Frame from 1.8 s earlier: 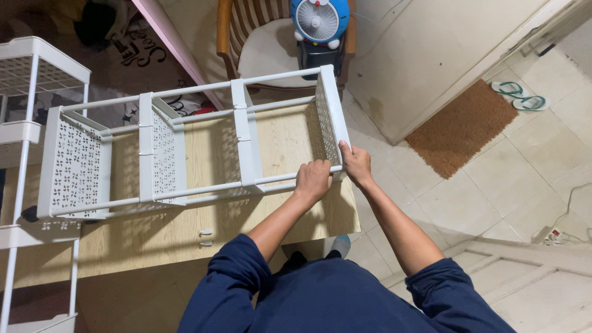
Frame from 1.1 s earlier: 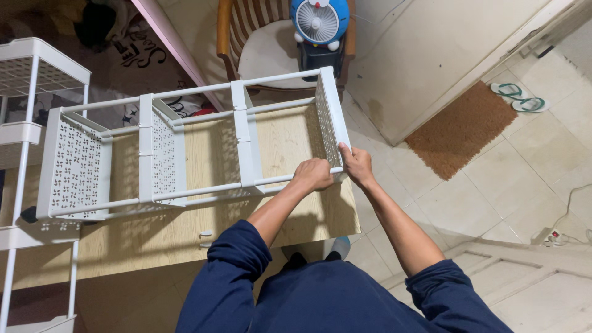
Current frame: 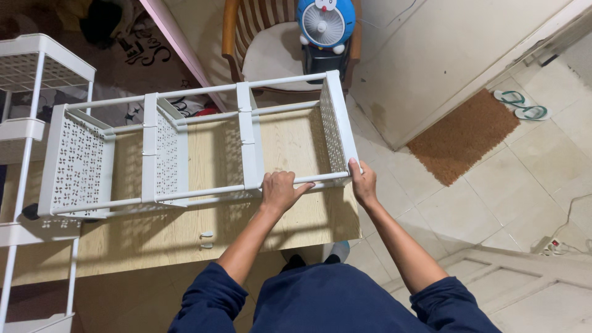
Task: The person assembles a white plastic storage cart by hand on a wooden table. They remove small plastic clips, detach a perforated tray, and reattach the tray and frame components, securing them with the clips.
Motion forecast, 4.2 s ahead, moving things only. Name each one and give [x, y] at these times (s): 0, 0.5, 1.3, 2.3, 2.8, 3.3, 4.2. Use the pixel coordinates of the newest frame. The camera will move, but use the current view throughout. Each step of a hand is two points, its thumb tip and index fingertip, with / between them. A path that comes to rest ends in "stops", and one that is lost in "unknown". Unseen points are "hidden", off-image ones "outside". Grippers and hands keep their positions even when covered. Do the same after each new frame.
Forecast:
white four-tier plastic storage cart: [202, 150] [197, 150] [191, 156] [188, 140] [181, 135] stops
left hand: [311, 187]/[291, 185] [310, 187]/[286, 188] [308, 160]/[275, 163] [311, 184]/[286, 187] [314, 167]/[286, 174] [311, 152]/[283, 160] [316, 136]/[296, 137]
right hand: [354, 161]/[349, 170] [352, 169]/[348, 180] [358, 158]/[347, 167] [355, 139]/[342, 148] [357, 111]/[342, 122] [351, 92]/[337, 99] [350, 92]/[347, 111]

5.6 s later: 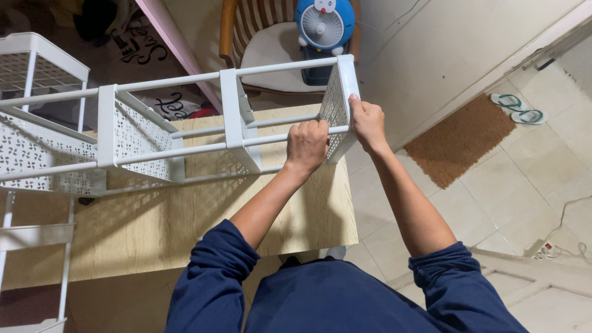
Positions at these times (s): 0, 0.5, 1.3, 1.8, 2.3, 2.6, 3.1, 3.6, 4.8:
left hand: [323, 135]/[320, 135] [322, 141]/[318, 141] [332, 133]/[327, 140] [327, 142]/[322, 141] [337, 132]/[326, 139] [327, 138]/[325, 141] [327, 140]/[326, 134] [323, 138]/[321, 140] [305, 141]/[289, 145]
right hand: [354, 95]/[351, 118] [351, 101]/[350, 123] [350, 102]/[352, 122] [351, 101]/[352, 120] [354, 101]/[353, 123] [352, 101]/[352, 120] [354, 100]/[351, 119] [354, 101]/[352, 121] [360, 112]/[358, 124]

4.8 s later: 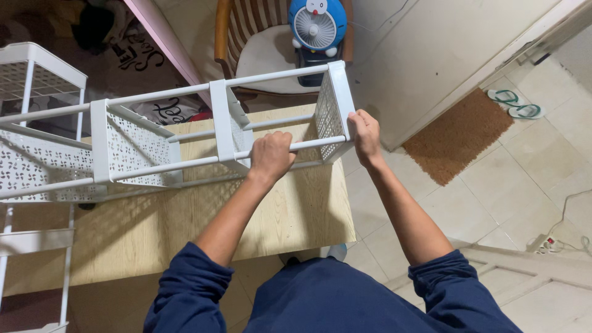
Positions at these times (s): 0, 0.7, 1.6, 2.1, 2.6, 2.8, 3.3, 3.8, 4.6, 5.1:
white four-tier plastic storage cart: [176, 142] [177, 142] [187, 156] [187, 148] [191, 145] [191, 142] [191, 145] [190, 141] [193, 145] [193, 147]
left hand: [300, 144]/[284, 149] [287, 142]/[268, 151] [275, 136]/[269, 135] [301, 136]/[291, 123] [316, 195]/[299, 194] [315, 192]/[299, 195] [315, 184]/[300, 188] [312, 177]/[296, 183] [311, 173]/[294, 181] [317, 179]/[310, 175]
right hand: [354, 113]/[352, 126] [361, 132]/[342, 135] [369, 120]/[349, 128] [358, 137]/[341, 141] [356, 121]/[341, 131] [354, 114]/[339, 124] [344, 121]/[336, 132] [339, 123]/[336, 135] [336, 119]/[330, 130] [340, 137]/[338, 151]

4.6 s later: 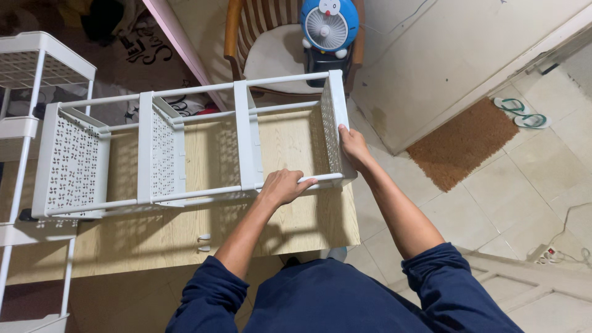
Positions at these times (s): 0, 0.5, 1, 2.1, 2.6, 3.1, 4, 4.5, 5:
left hand: [316, 182]/[298, 188] [321, 187]/[314, 182] [328, 179]/[322, 183] [327, 181]/[326, 181] [327, 180]/[326, 182] [327, 183]/[324, 180] [325, 185]/[322, 186] [324, 187]/[319, 182] [309, 190]/[283, 193]
right hand: [342, 125]/[335, 136] [346, 145]/[343, 158] [347, 146]/[348, 161] [345, 146]/[346, 158] [344, 146]/[347, 161] [346, 145]/[346, 160] [348, 146]/[349, 161] [347, 148]/[348, 164] [353, 168]/[348, 181]

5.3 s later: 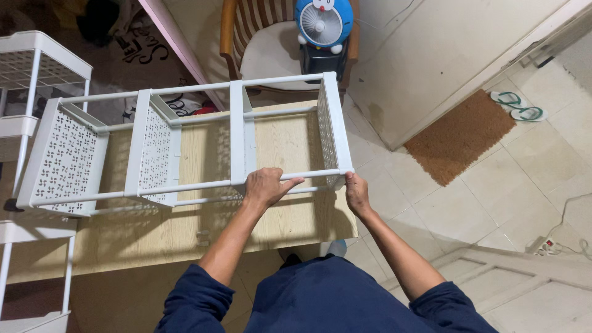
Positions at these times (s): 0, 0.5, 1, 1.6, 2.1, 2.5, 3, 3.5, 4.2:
white four-tier plastic storage cart: [192, 148] [189, 153] [184, 151] [183, 143] [178, 139] [174, 130] stops
left hand: [302, 182]/[276, 188] [301, 162]/[271, 167] [298, 133]/[266, 140] [306, 169]/[286, 171] [309, 169]/[281, 178] [306, 157]/[279, 163] [305, 142]/[272, 153] [303, 138]/[280, 141] [323, 135]/[321, 137]
right hand: [349, 172]/[344, 183] [347, 174]/[341, 178] [352, 164]/[345, 177] [353, 145]/[345, 157] [354, 130]/[343, 142] [353, 113]/[337, 123] [349, 96]/[336, 107] [346, 100]/[343, 114] [346, 102]/[345, 119]

